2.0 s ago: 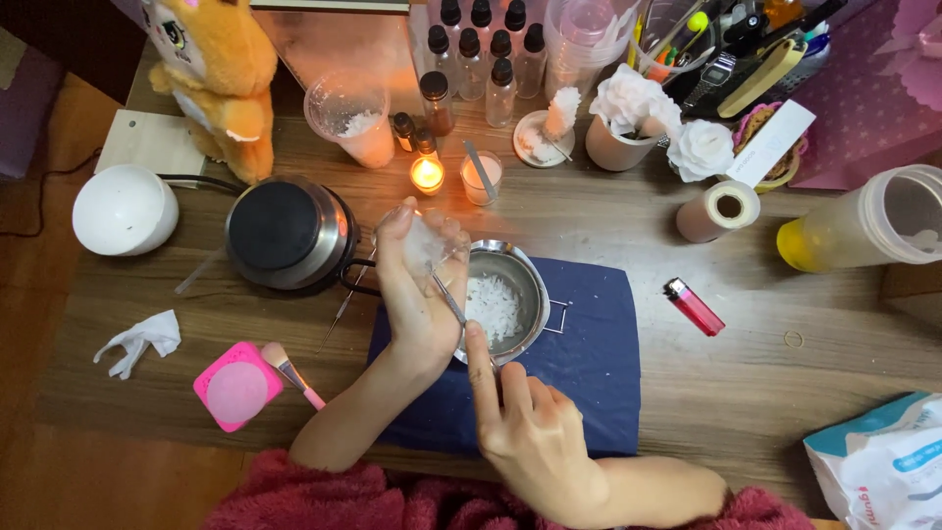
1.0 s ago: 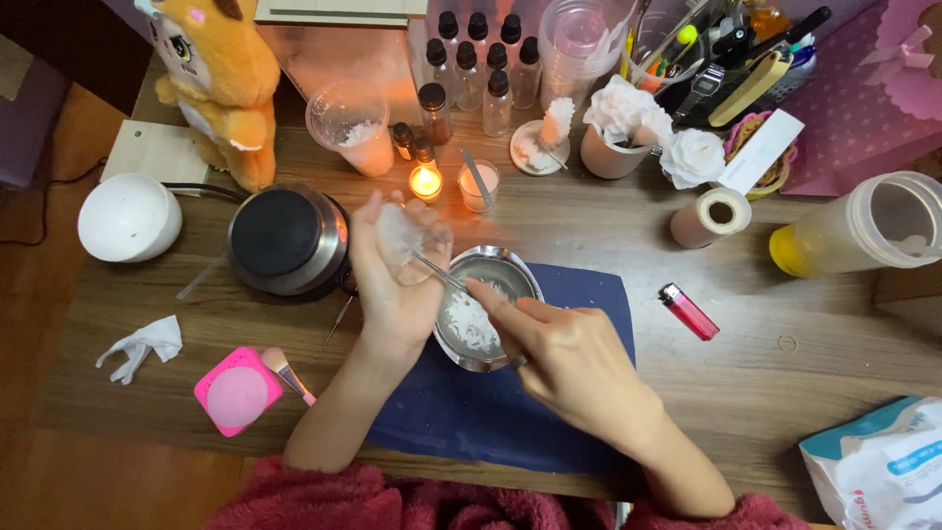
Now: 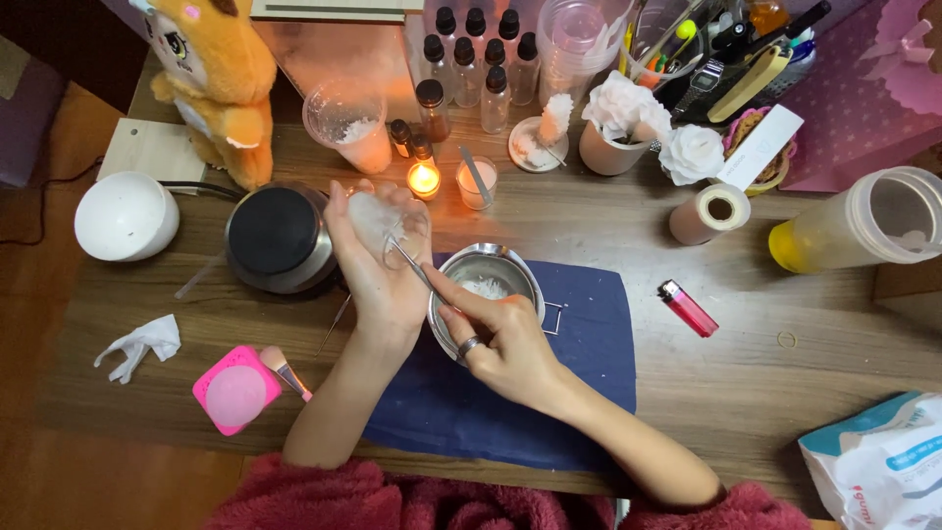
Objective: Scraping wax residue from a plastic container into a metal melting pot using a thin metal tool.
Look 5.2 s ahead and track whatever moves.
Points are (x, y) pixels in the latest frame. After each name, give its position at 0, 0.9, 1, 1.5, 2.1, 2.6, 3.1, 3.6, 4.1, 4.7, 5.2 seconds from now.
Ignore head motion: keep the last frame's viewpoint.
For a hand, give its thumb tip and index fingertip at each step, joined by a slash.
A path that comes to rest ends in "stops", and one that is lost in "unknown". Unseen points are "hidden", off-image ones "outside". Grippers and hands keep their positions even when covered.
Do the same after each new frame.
small clear container with white wax: (383, 227) (379, 216) (405, 233) (436, 273) (455, 296) (376, 231) (415, 246) (421, 248) (437, 255) (467, 272) (440, 261)
thin metal scraping tool: (417, 268) (443, 262) (470, 239) (510, 253) (567, 260) (456, 302) (452, 292) (466, 295) (476, 302) (490, 314) (464, 297)
left hand: (331, 183)/(365, 187) (339, 166)/(345, 163) (404, 184)/(400, 170) (471, 238)/(481, 221) (500, 300)/(503, 298) (340, 175)/(382, 174) (394, 190)/(405, 196) (405, 194)/(406, 201) (425, 201)/(425, 209) (454, 224)/(451, 237) (409, 212)/(422, 222)
right hand: (444, 313)/(424, 274) (496, 312)/(473, 267) (524, 287)/(493, 253) (601, 267)/(543, 255) (616, 279)/(595, 252) (547, 350)/(489, 314) (525, 347)/(480, 305) (538, 351)/(495, 309) (558, 376)/(501, 321) (559, 397)/(515, 337) (538, 382)/(488, 322)

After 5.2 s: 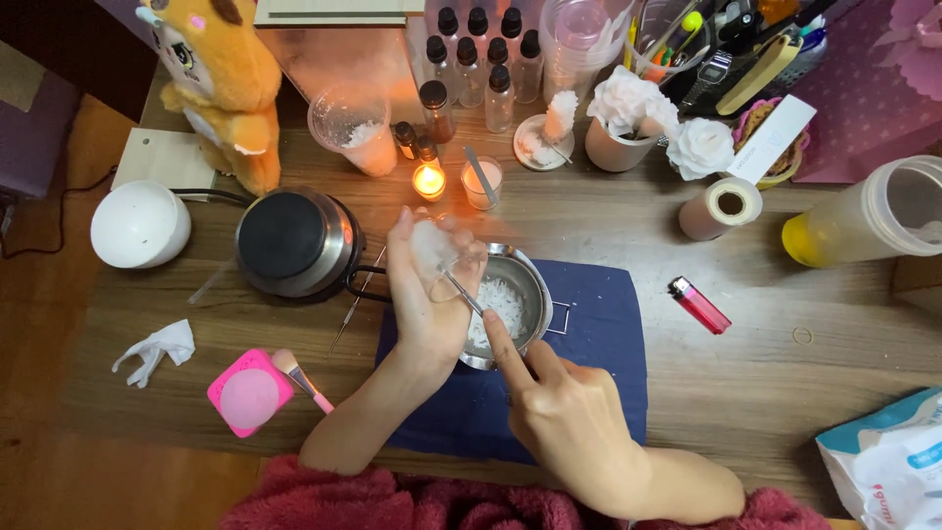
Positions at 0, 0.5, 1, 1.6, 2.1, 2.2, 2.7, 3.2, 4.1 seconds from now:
small clear container with white wax: (440, 258) (422, 243) (389, 229) (427, 267) (419, 267) (419, 267) (456, 290) (392, 227) (422, 245)
thin metal scraping tool: (465, 293) (450, 281) (419, 262) (528, 262) (541, 278) (540, 278) (577, 284) (488, 311) (474, 298)
left hand: (409, 210)/(422, 219) (379, 200)/(405, 211) (348, 183)/(374, 198) (453, 240)/(469, 211) (467, 245)/(464, 244) (465, 244)/(463, 246) (489, 289)/(470, 298) (364, 176)/(403, 159) (403, 190)/(415, 195)
right hand: (541, 377)/(489, 318) (530, 366)/(474, 307) (503, 322)/(449, 288) (606, 287)/(575, 273) (612, 294)/(591, 288) (612, 297)/(586, 288) (663, 316)/(640, 306) (578, 358)/(540, 323) (558, 340)/(505, 312)

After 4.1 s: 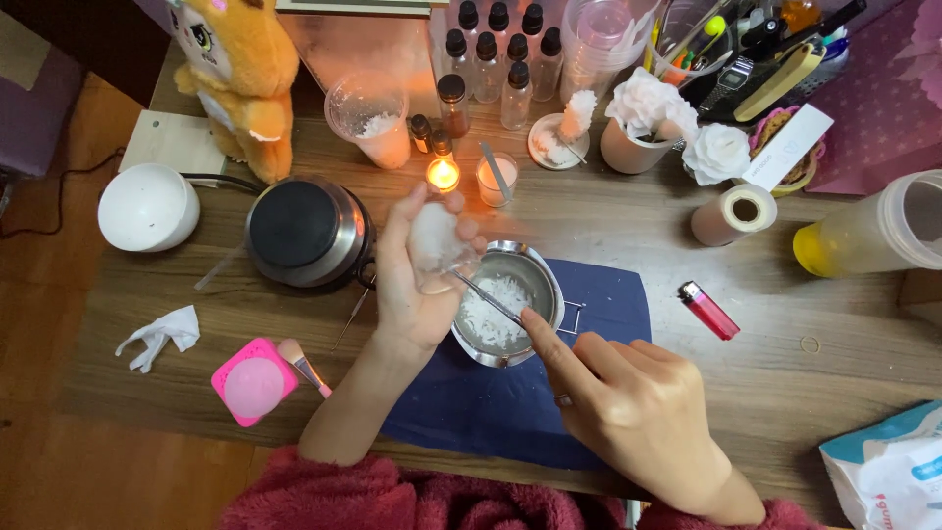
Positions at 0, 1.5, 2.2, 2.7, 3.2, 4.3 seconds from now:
small clear container with white wax: (440, 246) (398, 235) (388, 226) (424, 258) (457, 275) (407, 246)
thin metal scraping tool: (493, 302) (448, 275) (439, 263) (566, 257) (561, 276) (555, 307)
left hand: (425, 189)/(435, 196) (347, 185)/(374, 191) (345, 169)/(368, 182) (448, 219)/(446, 207) (491, 232)/(494, 243) (388, 182)/(438, 179)
right hand: (576, 347)/(525, 317) (499, 317)/(480, 300) (487, 302)/(473, 286) (640, 286)/(629, 284) (640, 303)/(617, 302) (632, 342)/(622, 322)

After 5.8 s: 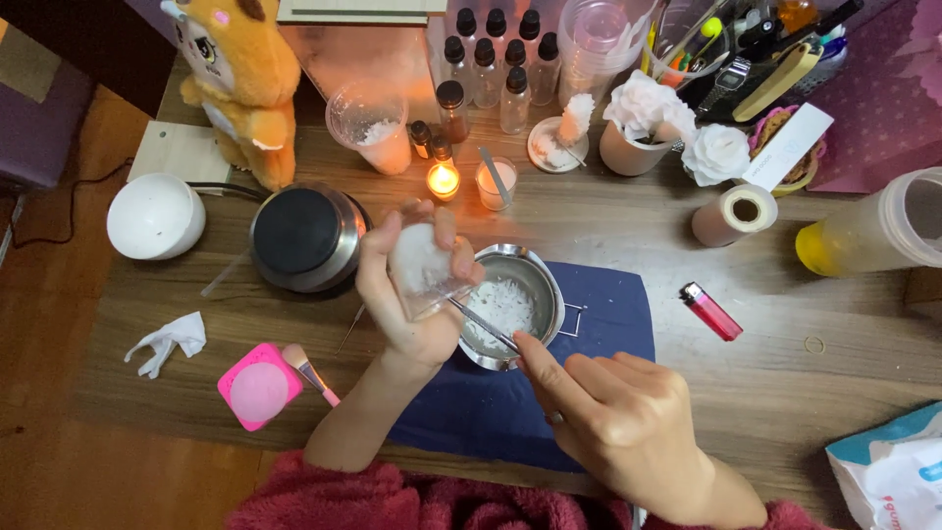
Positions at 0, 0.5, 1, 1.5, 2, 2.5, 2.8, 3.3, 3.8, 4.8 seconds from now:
small clear container with white wax: (427, 269) (421, 260) (435, 244) (429, 249) (445, 257) (449, 259) (448, 259) (425, 252) (408, 249) (391, 233)
thin metal scraping tool: (484, 324) (472, 332) (494, 310) (496, 309) (498, 314) (503, 316) (502, 312) (483, 299) (466, 294) (447, 269)
left hand: (395, 217)/(429, 211) (383, 215)/(419, 206) (366, 193)/(428, 192) (376, 190)/(425, 197) (405, 196)/(440, 205) (415, 205)/(445, 214) (413, 207)/(444, 213) (386, 204)/(420, 209) (361, 203)/(406, 206) (342, 180)/(387, 180)
right hand: (555, 364)/(521, 341) (564, 386)/(518, 354) (555, 355)/(537, 333) (574, 354)/(535, 330) (577, 368)/(530, 337) (579, 372)/(536, 335) (563, 362)/(533, 330) (528, 344)/(512, 313) (509, 341)/(493, 311) (497, 303)/(480, 287)

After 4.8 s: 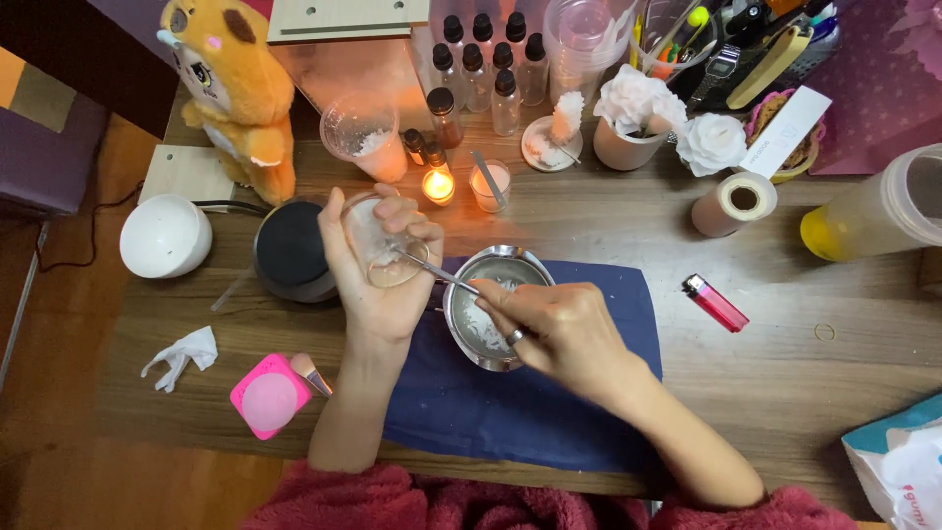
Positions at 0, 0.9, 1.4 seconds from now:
small clear container with white wax: (384, 240) (460, 293) (473, 309)
thin metal scraping tool: (437, 272) (573, 282) (595, 272)
left hand: (333, 191)/(377, 189) (497, 256)/(510, 259) (516, 314)/(514, 297)
right hand: (488, 304)/(471, 289) (634, 300)/(623, 292) (672, 293)/(652, 282)

